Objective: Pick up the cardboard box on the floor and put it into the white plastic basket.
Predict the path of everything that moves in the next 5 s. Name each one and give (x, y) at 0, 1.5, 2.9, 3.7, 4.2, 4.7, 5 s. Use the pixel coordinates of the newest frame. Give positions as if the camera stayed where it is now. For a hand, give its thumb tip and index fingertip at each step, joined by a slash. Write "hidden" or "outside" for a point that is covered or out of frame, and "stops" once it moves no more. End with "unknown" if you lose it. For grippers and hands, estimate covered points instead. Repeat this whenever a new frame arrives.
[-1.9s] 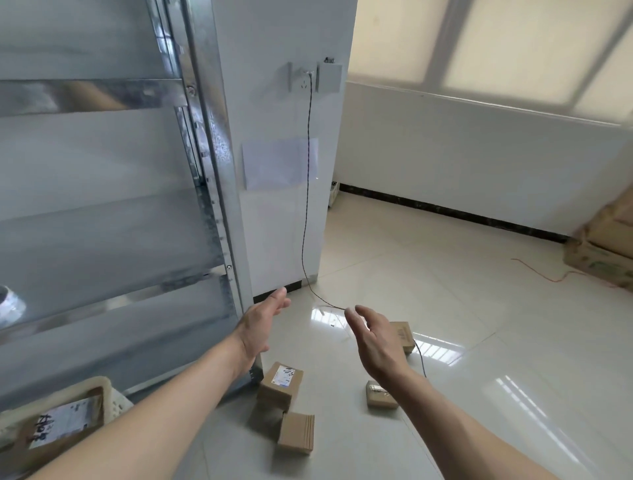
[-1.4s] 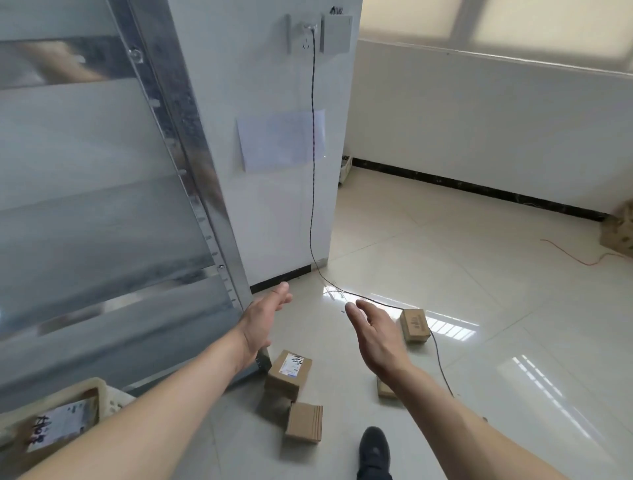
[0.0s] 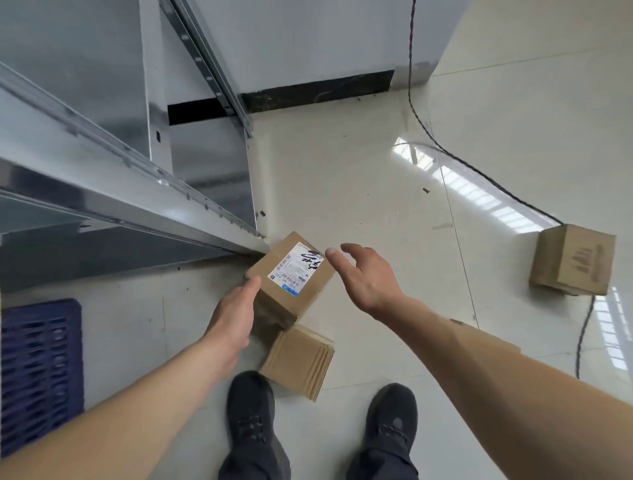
large cardboard box with blue-marked label: (291, 276) (348, 272) hidden hidden hidden hidden hidden
left hand: (256, 275)/(257, 281) (317, 247)/(332, 257) unknown
right hand: (331, 247)/(343, 244) (381, 258)/(373, 266) unknown

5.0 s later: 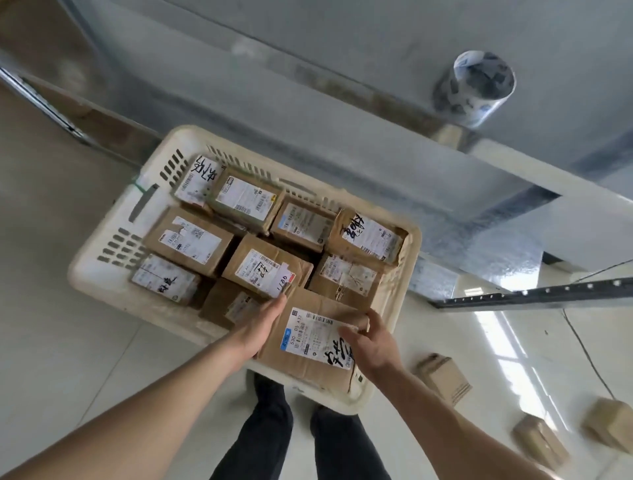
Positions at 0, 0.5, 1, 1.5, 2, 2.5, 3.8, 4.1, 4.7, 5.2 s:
left hand: (291, 286)/(295, 293) (305, 298)/(298, 302) (307, 299)/(305, 313) (309, 301)/(312, 310) (330, 292)/(317, 291) (377, 239)/(339, 225) outside unknown
right hand: (338, 327)/(355, 308) (343, 342)/(356, 320) (359, 334)/(355, 336) (358, 334)/(355, 334) (341, 326)/(352, 301) (356, 287)/(381, 241) outside outside outside outside

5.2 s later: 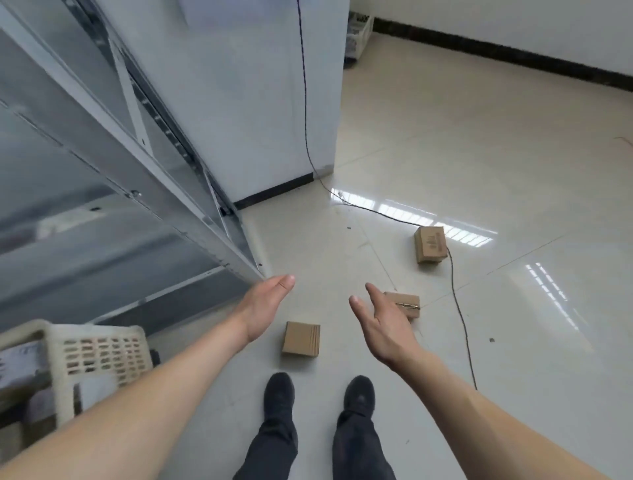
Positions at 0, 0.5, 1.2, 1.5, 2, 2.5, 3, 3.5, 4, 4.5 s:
square cardboard box with ribbed side: (302, 339) (302, 339) (305, 332) (307, 328) (306, 333) (288, 329) (181, 378) outside outside outside
left hand: (295, 271)/(295, 274) (285, 310)/(283, 313) (286, 311)/(289, 319) (289, 314)/(296, 322) (287, 315)/(296, 323) (256, 314)/(275, 320) (106, 383)/(157, 373) outside outside outside
right hand: (353, 295)/(368, 281) (319, 319)/(329, 314) (322, 319)/(323, 323) (324, 316)/(320, 327) (326, 317)/(320, 323) (312, 302)/(309, 316) (208, 323)/(209, 341) outside outside outside

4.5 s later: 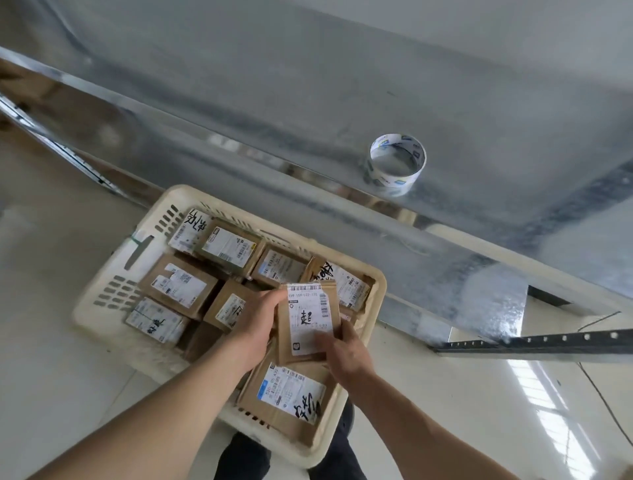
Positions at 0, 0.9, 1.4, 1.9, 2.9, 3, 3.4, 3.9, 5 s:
square cardboard box with ribbed side: (309, 321) (326, 327) (327, 327) (324, 324) (324, 328) (324, 328) (324, 326) (322, 334) (322, 334)
left hand: (289, 289)/(304, 307) (323, 300)/(320, 293) (316, 309)/(321, 297) (300, 332)/(314, 297) (300, 331)/(311, 300) (302, 335)/(311, 305) (316, 327)/(310, 304) (327, 297)/(322, 294) outside
right hand: (313, 331)/(321, 326) (344, 333)/(349, 330) (340, 327)/(355, 304) (335, 328)/(351, 299) (345, 337)/(348, 312) (347, 338)/(348, 312) (327, 343)/(338, 314) (331, 310)/(353, 294) outside

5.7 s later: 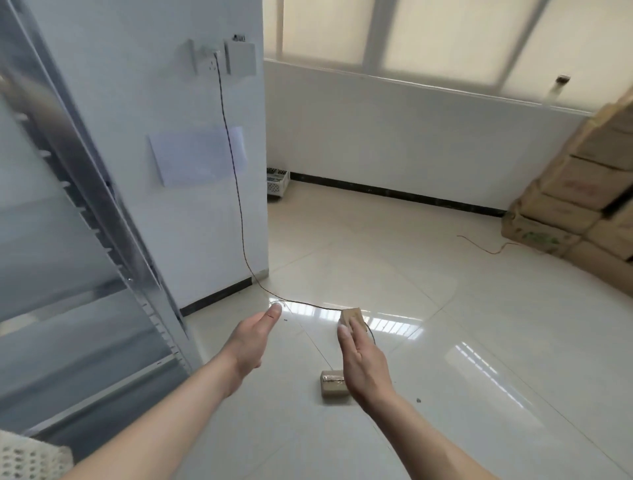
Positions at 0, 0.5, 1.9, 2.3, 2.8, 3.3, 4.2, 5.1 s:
small oblong cardboard box with dark tape stripe: (335, 384) (335, 384) (335, 384) (335, 384) (337, 370) (336, 383) (333, 310) (323, 266)
left hand: (274, 302)/(279, 308) (310, 251)/(310, 260) (325, 321)/(319, 333) (323, 354)/(319, 364) (322, 351)/(328, 360) (322, 358)/(327, 366) (308, 296)/(321, 301) (283, 260)/(302, 265)
right hand: (342, 325)/(351, 313) (366, 267)/(372, 267) (358, 329)/(361, 334) (348, 358)/(352, 363) (353, 357)/(349, 365) (350, 363)/(347, 374) (347, 292)/(347, 302) (331, 237)/(335, 255)

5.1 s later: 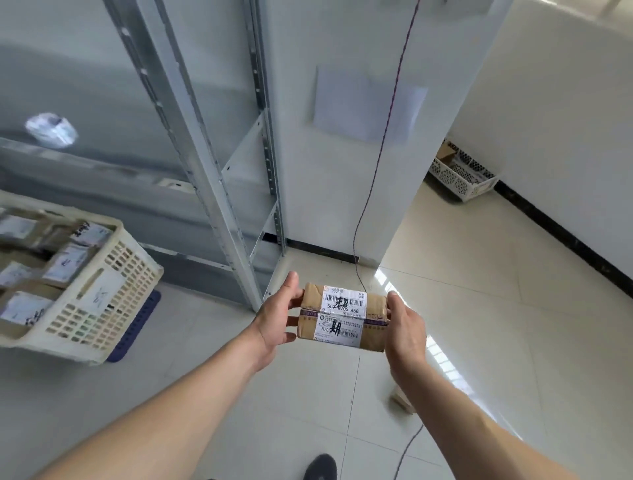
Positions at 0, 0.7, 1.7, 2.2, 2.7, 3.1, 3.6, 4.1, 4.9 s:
small oblong cardboard box with dark tape stripe: (342, 318) outside outside outside outside outside outside outside outside
left hand: (292, 273)/(319, 295) outside outside outside outside outside outside outside outside
right hand: (390, 292)/(377, 318) (103, 285)/(115, 317) outside outside outside outside outside outside outside/(4, 304)

